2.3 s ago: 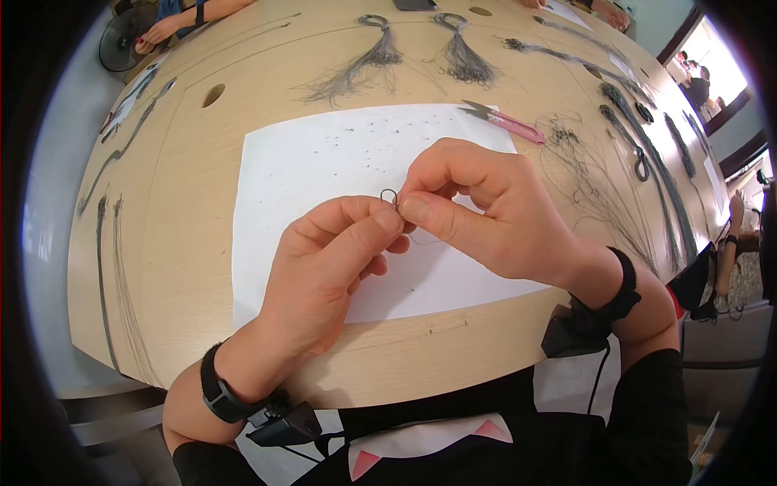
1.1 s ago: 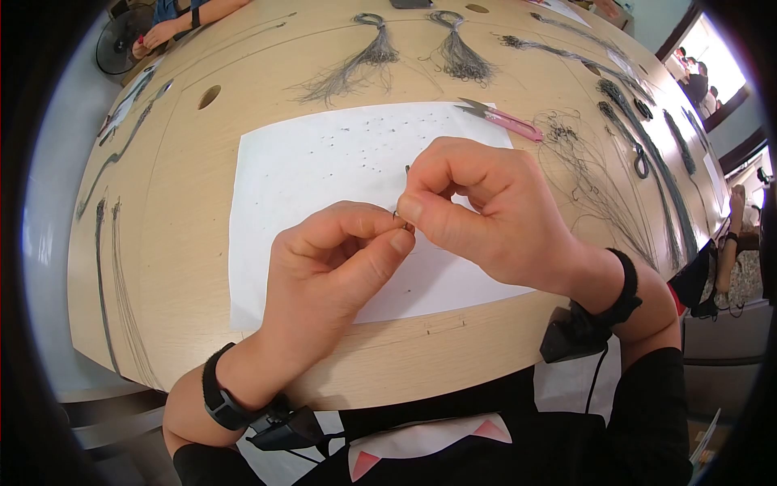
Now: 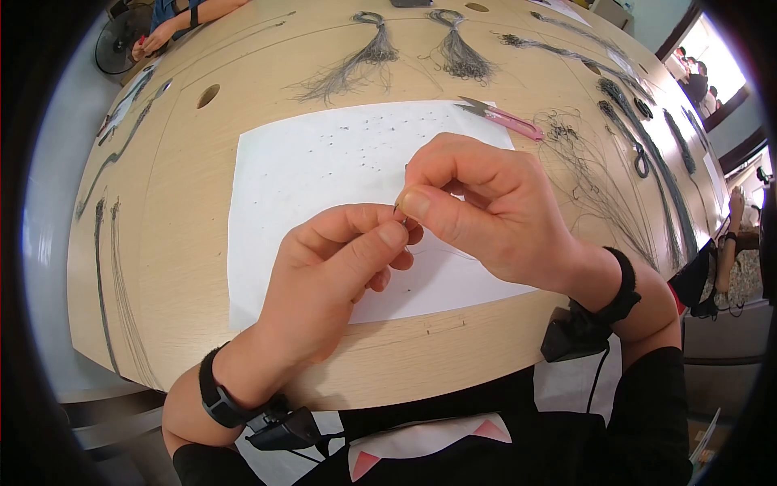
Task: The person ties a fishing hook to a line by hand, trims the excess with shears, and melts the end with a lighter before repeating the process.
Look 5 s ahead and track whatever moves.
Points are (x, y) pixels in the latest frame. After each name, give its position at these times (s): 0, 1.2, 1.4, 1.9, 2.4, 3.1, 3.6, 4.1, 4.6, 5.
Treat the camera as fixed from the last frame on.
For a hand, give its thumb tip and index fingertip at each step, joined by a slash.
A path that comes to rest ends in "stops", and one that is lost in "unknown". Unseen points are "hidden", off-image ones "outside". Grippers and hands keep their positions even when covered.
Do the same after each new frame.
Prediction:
fishing hook with gray line: (398, 213) (395, 222) (401, 217) (401, 217) (406, 218) (404, 220) (362, 208) (300, 117) (232, 199) (290, 307)
left hand: (389, 230)/(403, 217) (389, 227)/(404, 233) (395, 234)/(404, 221) (399, 241)/(409, 227) (406, 249)/(408, 231) (403, 251)/(406, 233) (368, 222)/(389, 216) (150, 103)/(173, 82) (116, 150)/(140, 130) (274, 314)/(294, 327)
right hand: (414, 206)/(414, 205) (419, 211)/(411, 213) (414, 206)/(414, 205) (414, 207)/(414, 205) (419, 203)/(422, 206) (416, 209)/(423, 211) (392, 256)/(362, 191) (431, 185)/(419, 195) (440, 307)/(436, 298) (446, 360)/(398, 289)

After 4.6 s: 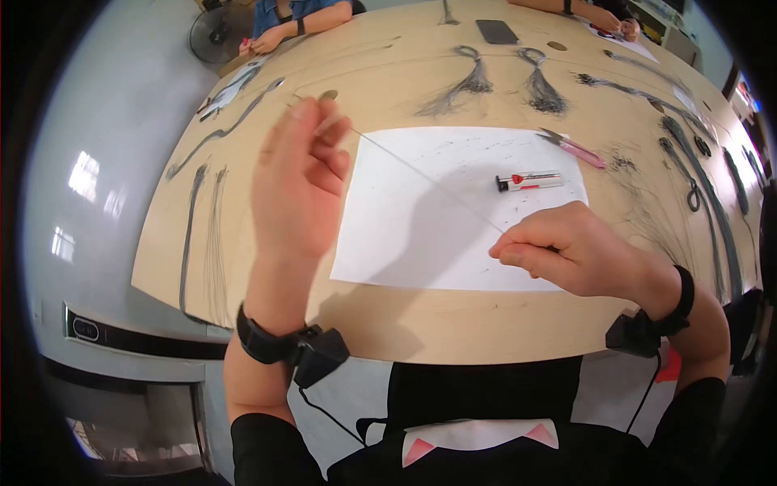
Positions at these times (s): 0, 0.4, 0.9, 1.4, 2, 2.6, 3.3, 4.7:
fishing hook with gray line: (395, 158) (428, 216) (495, 240) (498, 222) (498, 216) (498, 218) (498, 211) (416, 105)
left hand: (309, 108)/(323, 103) (418, 218)/(425, 233) (495, 253)/(487, 255) (490, 245)/(488, 228) (493, 235)/(488, 229) (494, 235)/(494, 225) (498, 223)/(493, 219) (119, 48)/(123, 47)
right hand: (511, 258)/(509, 258) (514, 242)/(495, 195) (522, 241)/(520, 240) (514, 226)/(520, 225) (516, 217)/(517, 221) (513, 210)/(510, 218) (520, 208)/(517, 212) (490, 149)/(478, 158)

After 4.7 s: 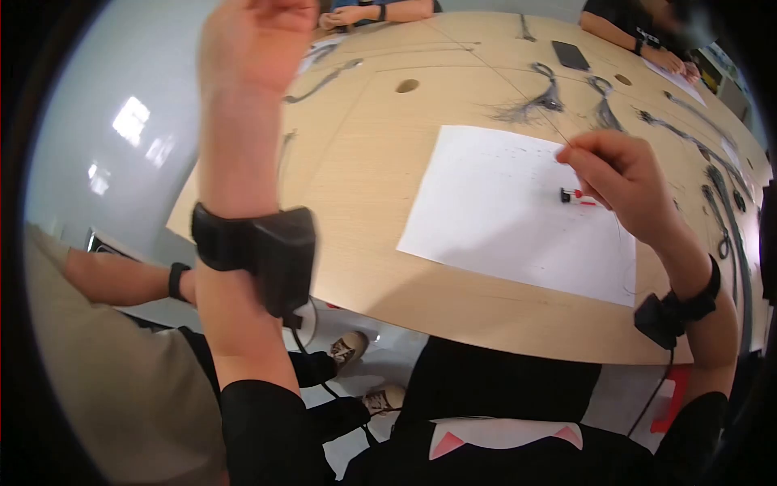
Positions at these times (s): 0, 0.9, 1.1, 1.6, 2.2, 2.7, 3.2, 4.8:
fishing hook with gray line: (534, 104) (266, 178) (280, 156) (286, 146) hidden hidden hidden hidden
left hand: outside (244, 137)/(245, 142) (268, 134)/(267, 138) (281, 131)/(278, 133) (372, 99)/(371, 51) (558, 192)/(575, 164) (535, 186)/(547, 170) (543, 214)/(555, 196)
right hand: (576, 155)/(562, 161) (519, 374)/(527, 358) (559, 348)/(561, 337) (569, 311)/(571, 295) (684, 203)/(683, 198) (721, 204)/(720, 199) (688, 193)/(697, 200) unknown

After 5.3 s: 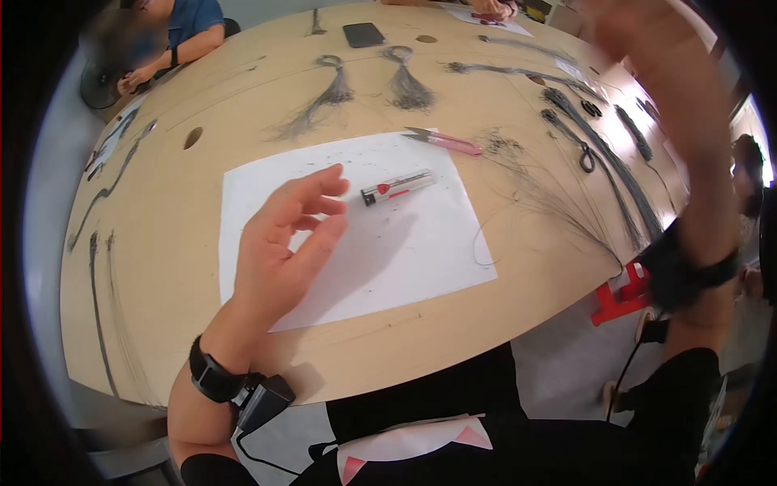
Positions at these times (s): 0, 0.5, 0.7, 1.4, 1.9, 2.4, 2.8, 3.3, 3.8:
fishing hook with gray line: hidden (347, 211) (352, 204) (349, 212) (351, 220) (353, 225) stops
left hand: (338, 229)/(338, 177) (347, 231)/(337, 212) (348, 226)/(340, 202) (342, 221)/(346, 219) (344, 230)/(347, 232) (342, 228)/(350, 233) stops
right hand: (615, 19)/outside (356, 206)/(351, 187) (363, 202)/(363, 183) (370, 208)/(362, 192) (372, 218)/(364, 210) (368, 219)/(360, 209) (369, 216)/(361, 209) (373, 220)/(365, 214) (368, 219)/(364, 207)

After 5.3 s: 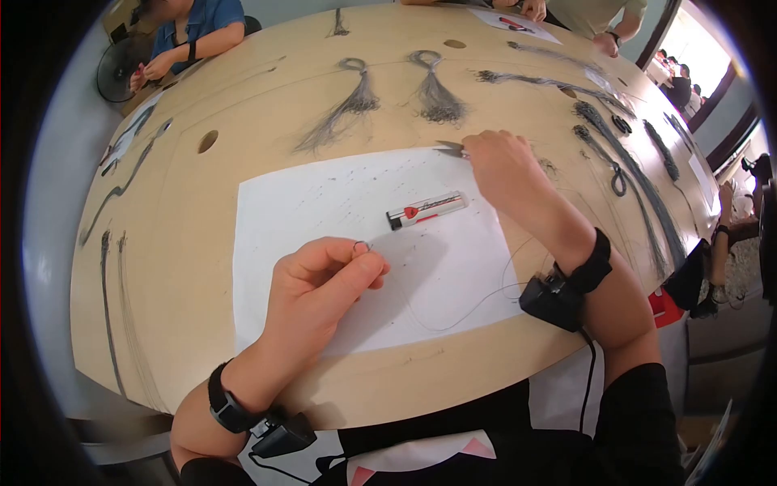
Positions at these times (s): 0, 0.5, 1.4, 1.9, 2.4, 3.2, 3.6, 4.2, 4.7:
fishing hook with gray line: (363, 247) (366, 248) (359, 249) (364, 251) hidden hidden (369, 256) (378, 264) (378, 255)
pink thread shears: (466, 151) (445, 146) (390, 251) (386, 254) (390, 253) (397, 251) (404, 224) (405, 239) (412, 215)
left hand: (368, 266)/(373, 257) (372, 263)/(376, 261) (364, 271)/(373, 251) (364, 274)/(371, 248) (362, 272)/(369, 260) (363, 268)/(371, 255) (374, 274)/(382, 263) (385, 284)/(389, 276) (374, 270)/(378, 273)
right hand: (483, 163)/(478, 160) (449, 160)/(450, 154) (390, 276)/(395, 238) (388, 284)/(395, 254) (392, 283)/(401, 257) (390, 279)/(408, 264) (396, 256)/(390, 241) (404, 264)/(388, 236) (410, 236)/(400, 213)

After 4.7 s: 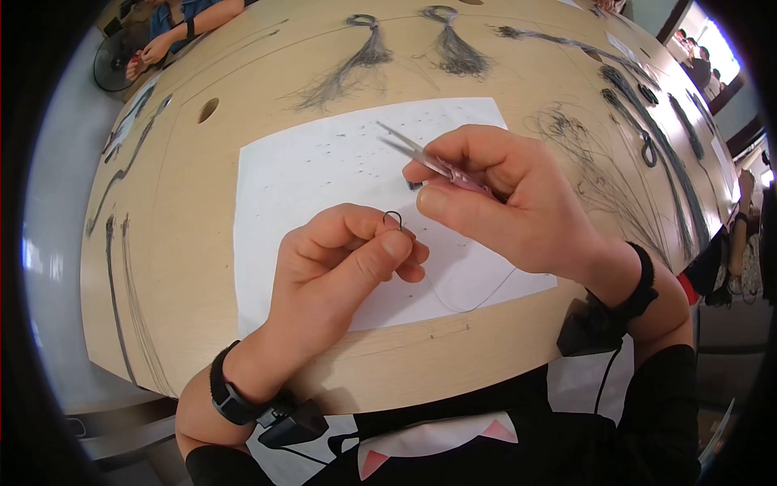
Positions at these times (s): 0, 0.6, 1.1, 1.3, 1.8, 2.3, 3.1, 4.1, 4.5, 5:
fishing hook with gray line: (396, 219) (372, 197) (373, 197) (372, 196) (383, 205) (387, 207) (387, 207) (403, 230) (400, 237) (408, 224)
pink thread shears: (441, 166) (480, 120) (460, 113) stops
white lighter with black top and red print: (416, 183) (416, 183) (445, 156) (426, 190) (442, 218) (438, 221) (440, 222) (411, 175) stops
left hand: (391, 237)/(396, 241) (370, 217)/(379, 220) (371, 217)/(380, 221) (371, 217)/(380, 221) (382, 230)/(392, 223) (387, 234)/(397, 227) (387, 234)/(400, 227) (400, 255)/(413, 245) (402, 260)/(414, 254) (394, 240)/(406, 240)
right hand: (435, 194)/(422, 167) (480, 124)/(483, 102) (447, 168)/(441, 159) (422, 183)/(423, 218) (416, 168)/(422, 242) (421, 169)/(422, 237) (425, 174)/(429, 241) (423, 235)/(428, 223) (426, 226)/(425, 229) (428, 208)/(431, 206)

